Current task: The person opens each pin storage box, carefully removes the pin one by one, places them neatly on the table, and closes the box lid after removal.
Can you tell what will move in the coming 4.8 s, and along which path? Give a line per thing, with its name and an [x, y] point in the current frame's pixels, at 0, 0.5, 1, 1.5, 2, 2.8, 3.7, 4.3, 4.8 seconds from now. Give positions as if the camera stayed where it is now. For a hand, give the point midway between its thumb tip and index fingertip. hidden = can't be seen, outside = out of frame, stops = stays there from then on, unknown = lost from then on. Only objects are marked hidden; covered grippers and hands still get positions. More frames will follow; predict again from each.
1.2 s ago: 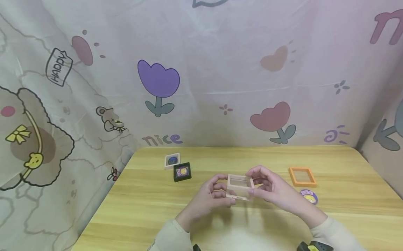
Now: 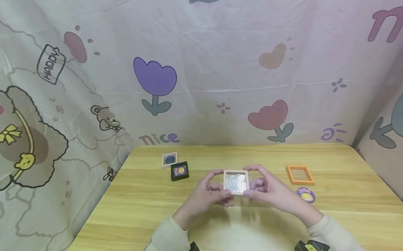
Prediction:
pale pink square pin box: [236, 183] [236, 184] [238, 184] [240, 184] [247, 166] [256, 166] [259, 169] stops
left hand: [226, 183] [226, 185] [227, 186] [230, 184] [225, 184] [222, 190] [222, 192] [219, 191] [209, 190]
right hand: [242, 183] [243, 185] [239, 187] [235, 186] [244, 168] [252, 168] [257, 172] [258, 173] [248, 167]

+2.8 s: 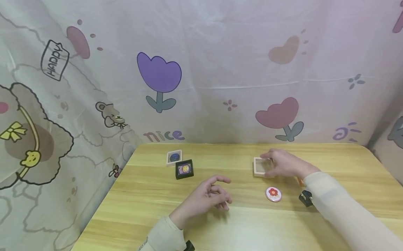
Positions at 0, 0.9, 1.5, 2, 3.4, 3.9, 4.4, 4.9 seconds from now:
left hand: [227, 191] [227, 193] [224, 192] [214, 191] [178, 184] [176, 181] stops
right hand: [259, 168] [264, 173] [265, 174] [255, 168] [202, 171] [196, 166] [188, 167] [187, 171]

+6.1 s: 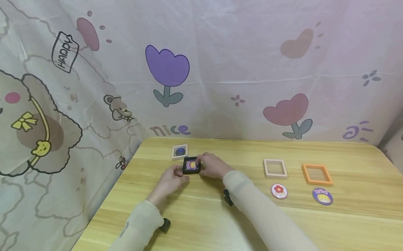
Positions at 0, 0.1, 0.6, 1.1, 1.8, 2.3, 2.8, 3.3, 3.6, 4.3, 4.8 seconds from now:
black square pin box: [191, 165] [191, 166] [194, 174] [195, 180] [199, 188] [206, 194] [208, 192] [213, 190] [218, 192] [229, 195] [236, 193]
round purple cartoon pin: [192, 165] [192, 166] [194, 174] [195, 180] [199, 189] [206, 194] [208, 192] [213, 190] [218, 192] [229, 196] [236, 194]
left hand: [182, 175] [182, 175] [183, 176] [186, 181] [192, 191] [195, 195] [197, 193] [202, 191] [207, 192] [219, 195] [226, 194]
right hand: [194, 171] [195, 173] [197, 173] [195, 179] [201, 191] [208, 199] [210, 198] [215, 198] [220, 198] [224, 200] [230, 198]

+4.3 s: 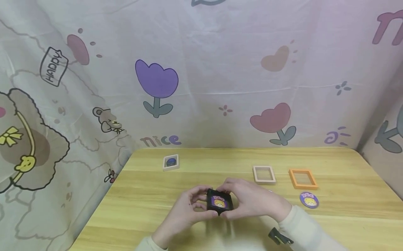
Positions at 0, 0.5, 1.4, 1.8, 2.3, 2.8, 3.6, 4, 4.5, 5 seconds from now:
black square pin box: [220, 202] [226, 200] [231, 205] [234, 207] [236, 210] [235, 209] [233, 206] [230, 202] [225, 197] [224, 195]
round purple cartoon pin: [220, 202] [226, 200] [231, 205] [234, 208] [236, 210] [235, 210] [232, 204] [229, 200] [224, 195] [224, 193]
left hand: [210, 202] [216, 201] [223, 209] [225, 210] [227, 211] [226, 212] [222, 207] [220, 204] [214, 199] [215, 196]
right hand: [215, 207] [221, 205] [227, 211] [229, 213] [230, 216] [232, 219] [226, 211] [224, 204] [227, 199] [226, 193]

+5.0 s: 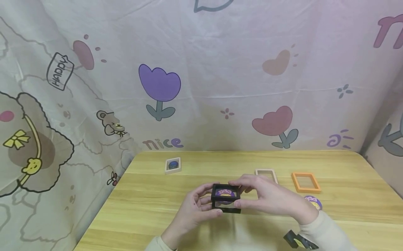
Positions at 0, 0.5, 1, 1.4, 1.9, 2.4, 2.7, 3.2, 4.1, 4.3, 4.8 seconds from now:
black square pin box: [226, 198] [227, 198] [226, 198] [227, 197] [227, 196] [226, 201] [224, 202] [222, 201] [213, 191] [211, 190] [209, 189]
round purple cartoon pin: [226, 195] [226, 198] [226, 198] [226, 199] [227, 200] [225, 205] [223, 206] [222, 204] [213, 195] stops
left hand: [217, 199] [217, 200] [216, 201] [215, 200] [216, 200] [213, 196] [211, 197] [212, 195] [202, 188] stops
right hand: [228, 196] [229, 190] [230, 186] [232, 186] [232, 186] [231, 190] [229, 191] [227, 190] [221, 182] [219, 186] [208, 194]

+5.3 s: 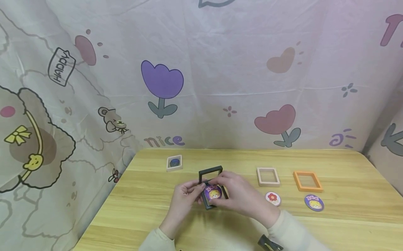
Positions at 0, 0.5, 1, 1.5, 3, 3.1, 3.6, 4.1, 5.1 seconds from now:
black square pin box: [212, 188] [212, 187] [212, 188] [206, 187] [199, 183] stops
round purple cartoon pin: [213, 192] [214, 193] [214, 193] [216, 192] [223, 194] stops
left hand: [202, 186] [202, 186] [202, 187] [196, 186] [188, 181] [188, 181] stops
right hand: [206, 195] [206, 195] [206, 196] [208, 193] [217, 196] stops

